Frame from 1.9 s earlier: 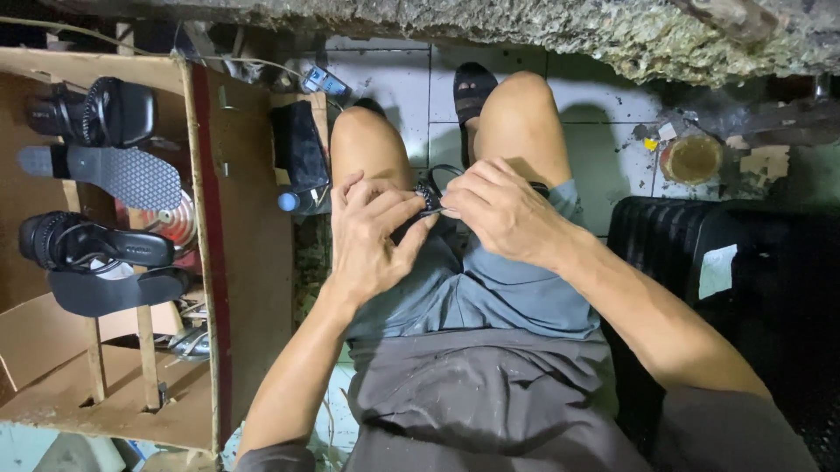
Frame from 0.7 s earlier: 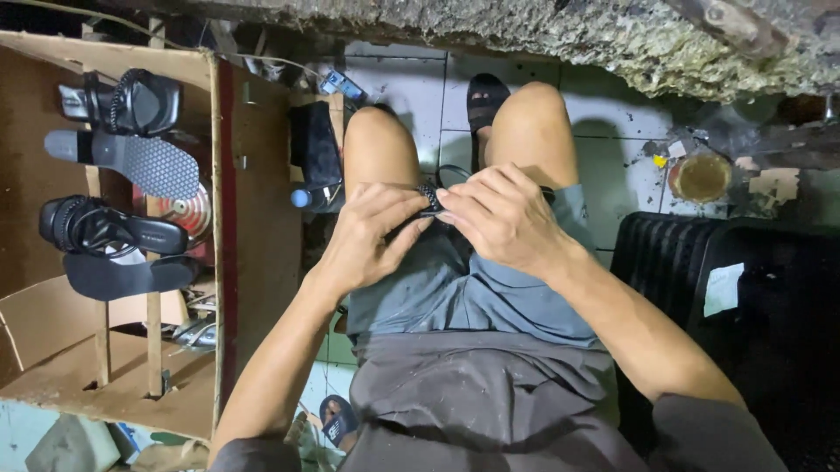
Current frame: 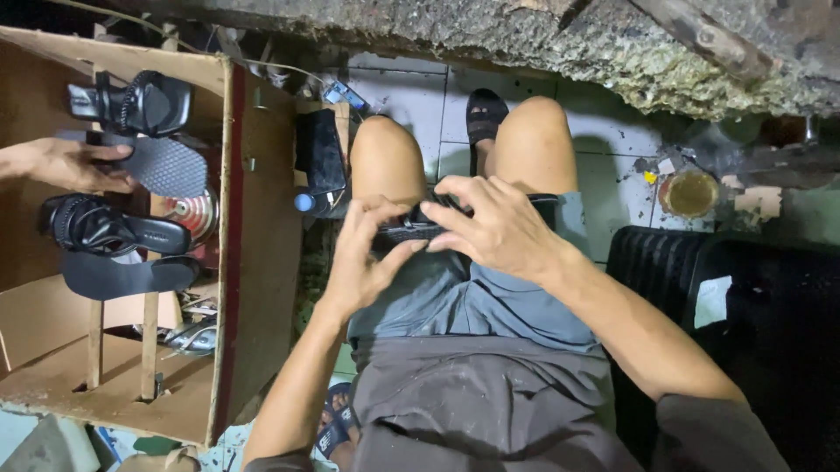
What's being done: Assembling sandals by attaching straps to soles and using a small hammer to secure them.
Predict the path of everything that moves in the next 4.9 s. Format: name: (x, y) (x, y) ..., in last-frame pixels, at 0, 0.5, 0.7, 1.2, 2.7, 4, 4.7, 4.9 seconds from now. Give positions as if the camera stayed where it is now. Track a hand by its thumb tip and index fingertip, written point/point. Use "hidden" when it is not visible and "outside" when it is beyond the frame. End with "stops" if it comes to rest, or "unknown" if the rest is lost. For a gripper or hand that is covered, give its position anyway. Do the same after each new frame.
black strappy sandal with textured sole: (453, 219) (457, 217) (456, 215) (452, 222) (468, 184) (489, 204) (458, 175) (453, 180)
left hand: (422, 241)/(405, 202) (424, 231)/(417, 199) (419, 229)/(408, 196) (412, 231)/(394, 206) (474, 246)/(448, 206) (479, 258)/(466, 205) (463, 226)/(432, 190) (447, 223)/(413, 191)
right hand: (430, 238)/(430, 206) (442, 232)/(439, 202) (430, 220)/(432, 211) (428, 223)/(435, 220) (502, 260)/(504, 240) (500, 259)/(493, 259) (462, 289)/(506, 217) (485, 250)/(501, 197)

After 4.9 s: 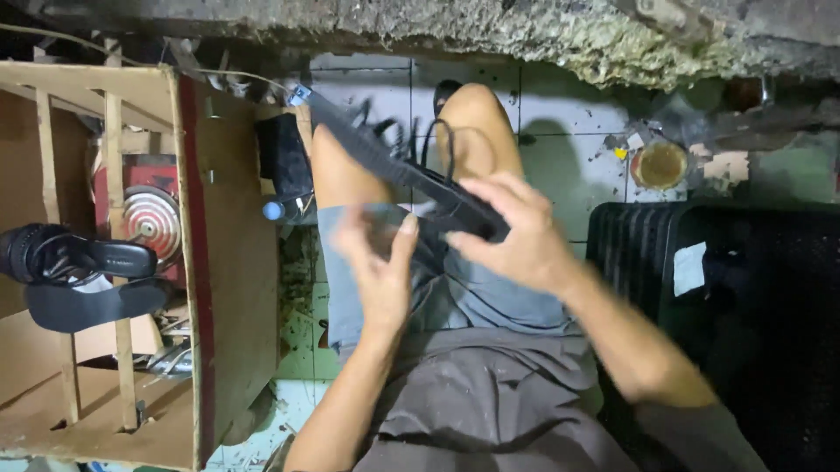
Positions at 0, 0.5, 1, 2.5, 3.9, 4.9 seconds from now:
black strappy sandal with textured sole: (407, 170) (420, 173) (426, 172) (432, 180) (412, 173) (417, 172)
left hand: (405, 215)/(369, 186) (442, 179)/(433, 151) (454, 174)/(438, 153) (451, 177)/(451, 176) (421, 179)/(419, 152) (427, 173)/(425, 160)
right hand: (448, 238)/(457, 183) (463, 193)/(456, 149) (460, 150)/(461, 151) (475, 172)/(486, 179) (426, 177)/(440, 153) (434, 169)/(438, 159)

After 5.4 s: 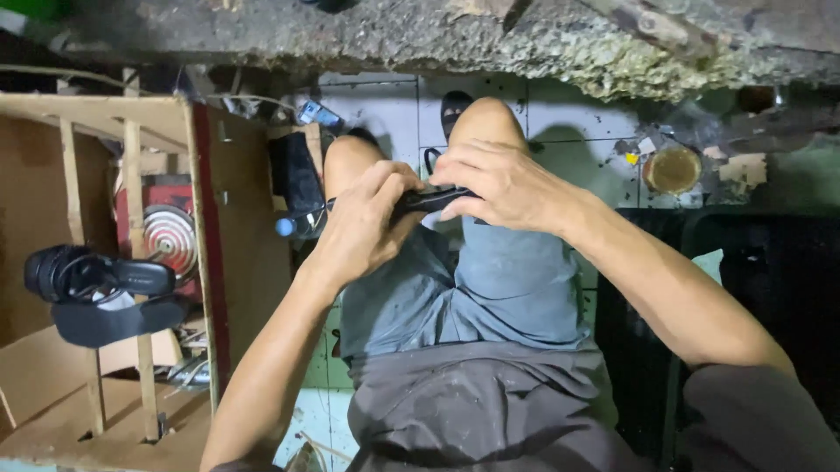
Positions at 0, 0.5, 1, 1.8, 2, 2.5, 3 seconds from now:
black strappy sandal with textured sole: (420, 199) (419, 202) (440, 192) (432, 180) (437, 196) (408, 181) (396, 188)
left hand: (421, 220)/(420, 192) (428, 222)/(425, 187) (463, 198)/(447, 178) (468, 168)/(472, 163) (476, 189)/(476, 188) (393, 217)/(372, 200) (386, 193)/(379, 186)
right hand: (431, 207)/(437, 192) (425, 201)/(440, 197) (483, 232)/(491, 160) (479, 205)/(485, 158) (478, 226)/(487, 175) (452, 245)/(481, 212) (442, 248)/(451, 216)

